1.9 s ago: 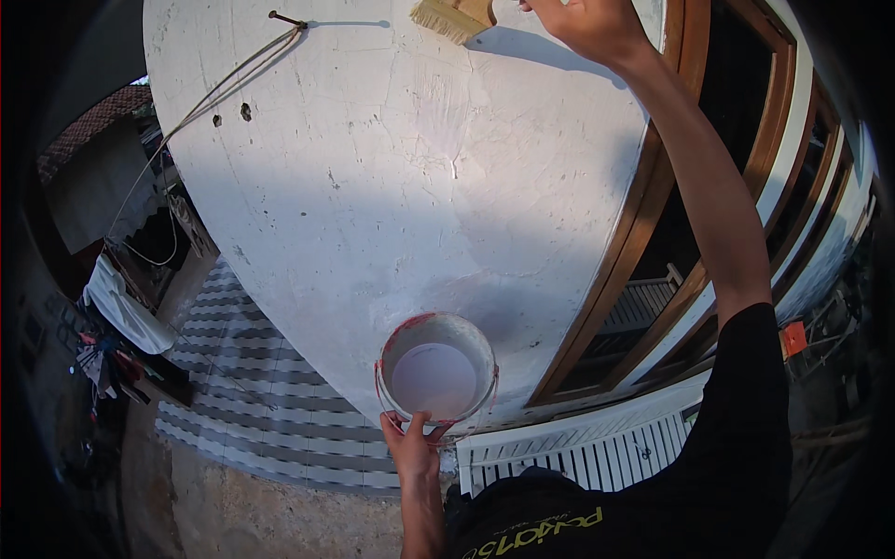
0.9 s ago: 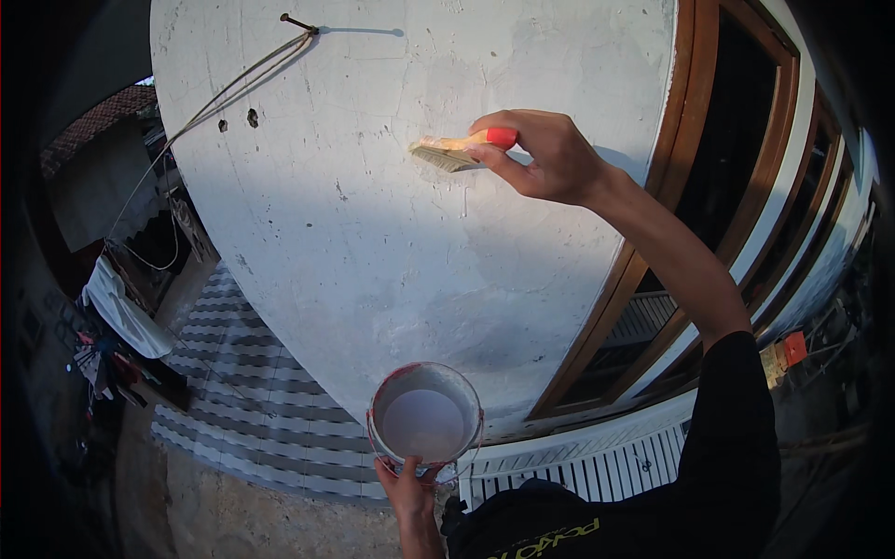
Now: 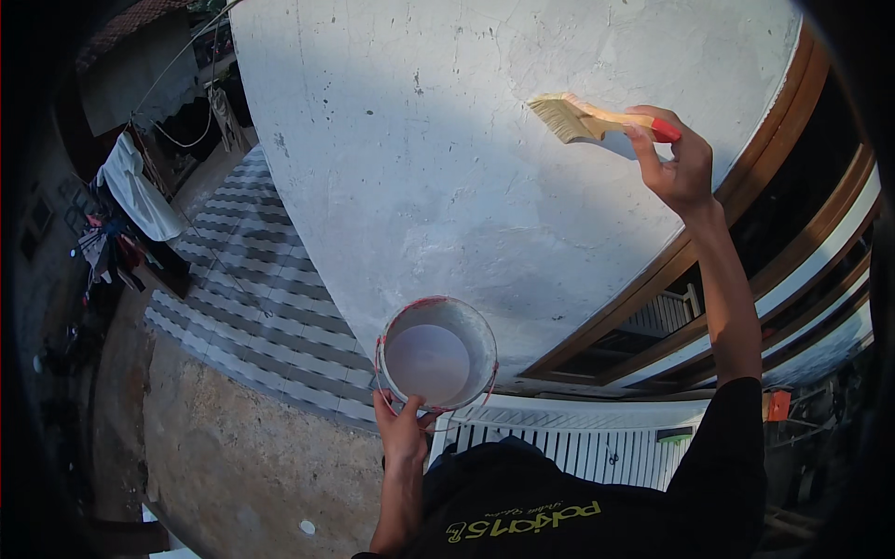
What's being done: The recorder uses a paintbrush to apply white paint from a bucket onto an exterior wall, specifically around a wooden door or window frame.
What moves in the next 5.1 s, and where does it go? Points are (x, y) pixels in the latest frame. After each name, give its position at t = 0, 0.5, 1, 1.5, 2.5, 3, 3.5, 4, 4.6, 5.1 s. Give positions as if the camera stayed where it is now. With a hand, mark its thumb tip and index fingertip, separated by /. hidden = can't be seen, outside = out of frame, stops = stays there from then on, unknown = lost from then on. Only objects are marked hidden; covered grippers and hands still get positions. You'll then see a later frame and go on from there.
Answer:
wooden paintbrush with red tip: (601, 122) (611, 125) (540, 214) (545, 215) (508, 320) (573, 198) (536, 248) (548, 209) (523, 241) (541, 213)
small paint bucket with red rim: (436, 355) (428, 365) (429, 370) (433, 371) (479, 337) (452, 328) (436, 342) (436, 343) (446, 344) (435, 354)
left hand: (421, 398)/(399, 388) (413, 408)/(389, 394) (414, 413)/(391, 400) (418, 413)/(395, 400) (458, 376)/(436, 365) (438, 364)/(414, 361) (422, 380)/(400, 375) (421, 381)/(399, 374) (429, 385)/(406, 378) (420, 394)/(396, 386)
right hand: (622, 138)/(626, 122) (618, 154)/(625, 135) (567, 209)/(571, 196) (558, 229)/(566, 215) (524, 317)/(521, 312) (580, 217)/(586, 205) (552, 257)/(564, 244) (559, 234)/(565, 221) (542, 253)/(548, 236) (548, 240)/(557, 222)

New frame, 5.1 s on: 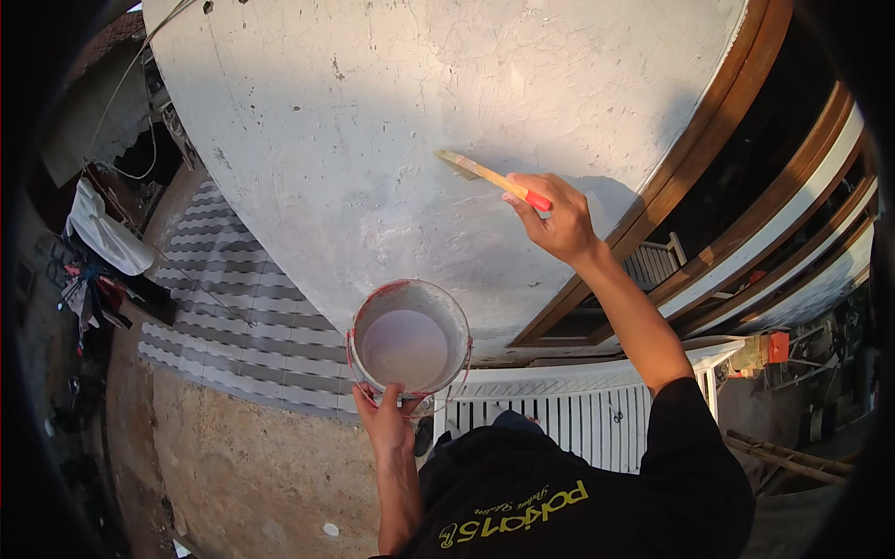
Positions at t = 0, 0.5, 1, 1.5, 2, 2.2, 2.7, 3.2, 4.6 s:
wooden paintbrush with red tip: (491, 177) (502, 160) (441, 208) (470, 176) (458, 336) (477, 299) (558, 185) (509, 238) (465, 306)
small paint bucket with red rim: (408, 340) (404, 340) (406, 344) (406, 342) (435, 324) (442, 321) (427, 326) (419, 344) (449, 314)
left hand: (399, 382)/(374, 378) (397, 384)/(372, 374) (398, 389)/(373, 375) (398, 385)/(373, 373) (418, 369)/(393, 362) (425, 365)/(401, 359) (415, 371)/(391, 364) (407, 389)/(381, 374) (432, 358)/(410, 351)
right hand: (503, 205)/(509, 184) (510, 189)/(522, 171) (459, 217)/(461, 200) (485, 196)/(490, 185) (468, 341)/(466, 333) (495, 301)/(492, 293) (561, 211)/(572, 195) (531, 251)/(537, 238) (485, 303)/(482, 299)

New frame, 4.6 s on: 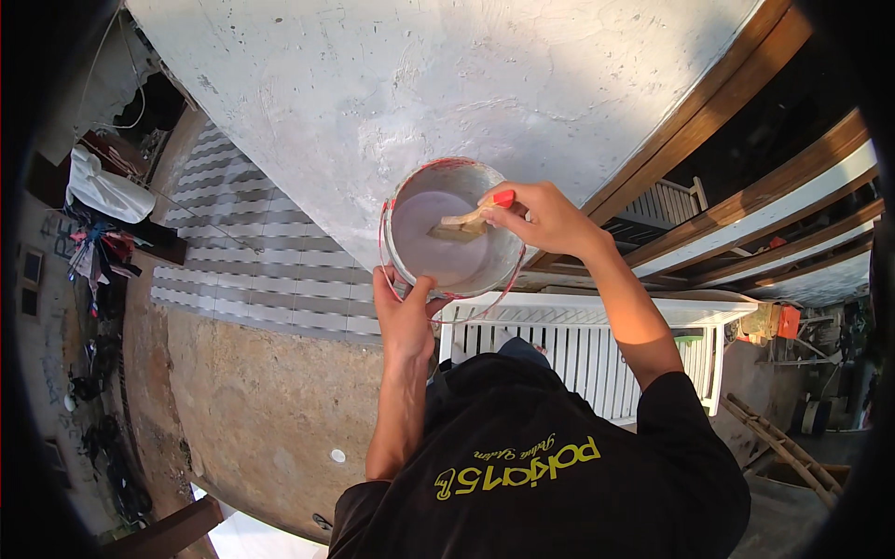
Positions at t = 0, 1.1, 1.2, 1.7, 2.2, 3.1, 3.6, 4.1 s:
wooden paintbrush with red tip: (468, 221) (427, 41) outside (433, 64) (432, 62) (468, 8) (419, 24) (383, 64)
small paint bucket with red rim: (450, 229) (402, 234) (399, 243) (389, 262) (389, 265) (402, 259) (402, 254) (402, 250)
left hand: (431, 277)/(407, 268) (396, 282)/(371, 283) (394, 291)/(370, 290) (385, 309)/(362, 308) (383, 313)/(361, 313) (392, 305)/(366, 289) (391, 301)/(366, 286) (392, 297)/(366, 284)
right hand: (491, 219)/(488, 214) (454, 44)/(458, 29) (484, 1)/outside (465, 64)/(467, 52) (455, 67)/(457, 51) (474, 30)/(480, 17) (427, 53)/(431, 29) (417, 55)/(423, 45)

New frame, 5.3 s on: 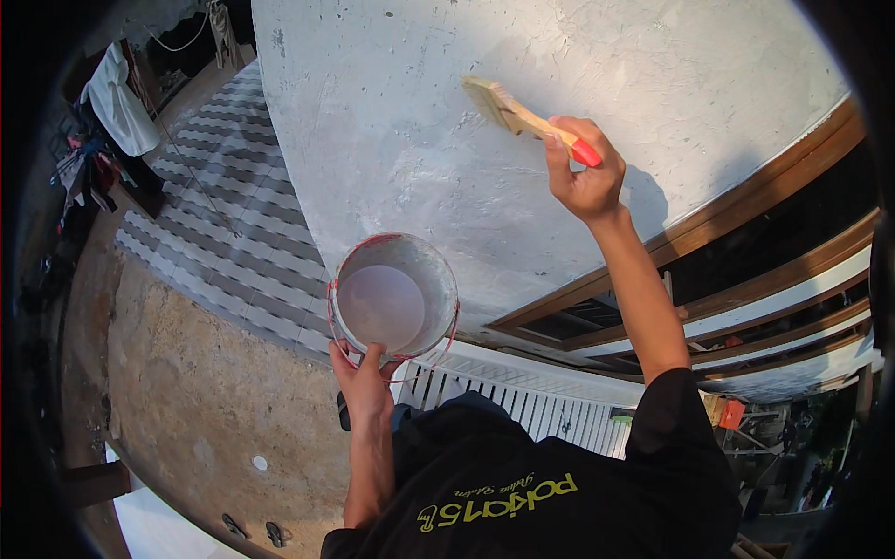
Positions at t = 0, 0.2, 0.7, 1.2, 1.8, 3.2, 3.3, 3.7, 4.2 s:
wooden paintbrush with red tip: (529, 120) (472, 153) (499, 119) (463, 158) (513, 150) outside (634, 63) (508, 276) (533, 210)
small paint bucket with red rim: (394, 295) (393, 298) (391, 308) (397, 309) (400, 319) (460, 281) (467, 281) (488, 270) (488, 244)
left hand: (382, 344)/(357, 341) (380, 345)/(355, 342) (380, 356)/(356, 351) (385, 359)/(361, 355) (391, 367)/(365, 362) (440, 335)/(414, 321) (448, 331)/(422, 315) (469, 319)/(443, 305) (461, 297)/(433, 288)
right hand: (540, 141)/(554, 130) (485, 168)/(487, 155) (502, 137)/(509, 129) (479, 164)/(484, 155) (523, 162)/(529, 153) (702, 16)/(698, 6) (676, 79)/(662, 66) (522, 273)/(515, 261) (570, 182)/(557, 190)

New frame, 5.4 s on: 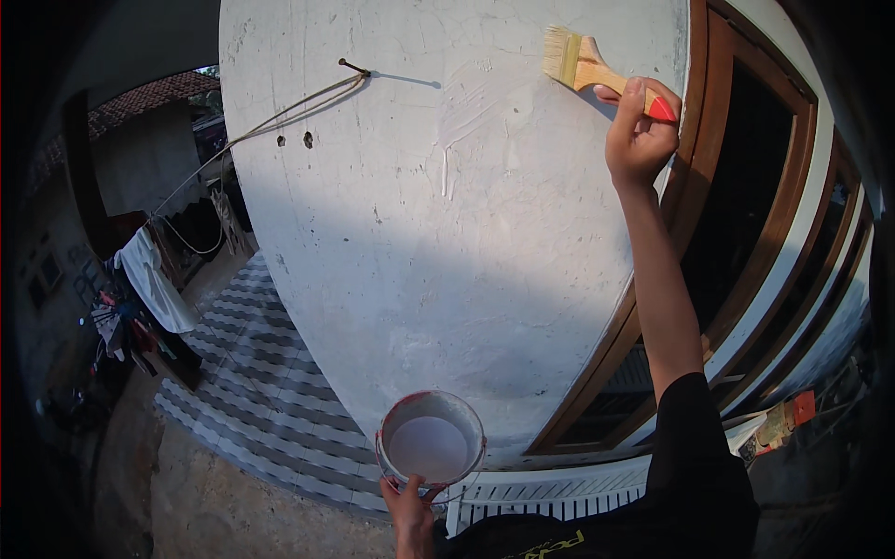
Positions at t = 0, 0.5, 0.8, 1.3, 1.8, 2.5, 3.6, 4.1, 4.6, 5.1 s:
wooden paintbrush with red tip: (601, 74) (463, 123) (443, 96) (446, 57) (426, 67) (403, 181) (536, 127) (578, 102) (604, 77) (534, 164)
small paint bucket with red rim: (431, 439) (418, 463) (413, 460) (422, 449) (422, 449) (418, 451) (424, 452) (430, 454) (431, 451) (426, 458)
left hand: (421, 478)/(398, 466) (409, 498)/(388, 487) (405, 493)/(387, 484) (408, 485)/(389, 475) (413, 485)/(391, 474) (409, 488)/(389, 478) (413, 486)/(394, 474) (416, 488)/(397, 475) (419, 486)/(398, 473) (415, 494)/(395, 481)
right hand: (612, 85)/(615, 79) (498, 117)/(494, 104) (458, 75)/(461, 70) (456, 37)/(457, 34) (438, 63)/(440, 56) (415, 173)/(414, 162) (584, 118)/(586, 108) (603, 105)/(606, 97) (622, 90)/(619, 76) (564, 163)/(564, 151)

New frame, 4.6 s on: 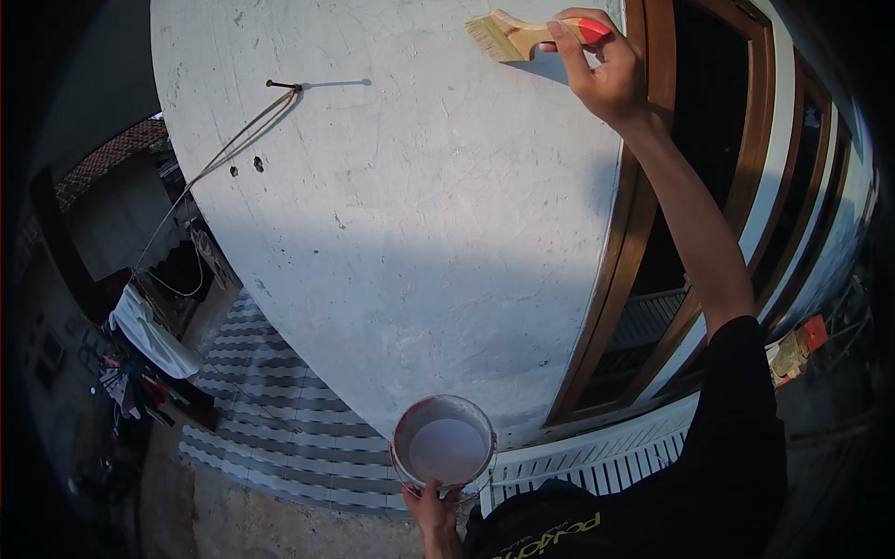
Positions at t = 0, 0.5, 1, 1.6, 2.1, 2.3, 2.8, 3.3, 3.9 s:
wooden paintbrush with red tip: (531, 35) (477, 138) (503, 147) (511, 140) (542, 176) (606, 103) (631, 108) (612, 407) (597, 400)
small paint bucket with red rim: (443, 443) (440, 451) (439, 450) (439, 451) (441, 459) (447, 454) (492, 438) (559, 428) (578, 416)
left hand: (438, 479)/(415, 470) (436, 488)/(415, 478) (433, 487)/(412, 477) (435, 489)/(415, 479) (432, 490)/(418, 486) (435, 489)/(419, 483) (485, 478)/(461, 466) (547, 466)/(528, 458) (568, 453)/(550, 453)
right hand: (553, 44)/(548, 31) (508, 130)/(506, 118) (530, 152)/(528, 138) (531, 154)/(532, 140) (573, 168)/(574, 157) (629, 105)/(623, 96) (665, 117)/(652, 106) (626, 400)/(618, 392) (600, 393)/(598, 384)

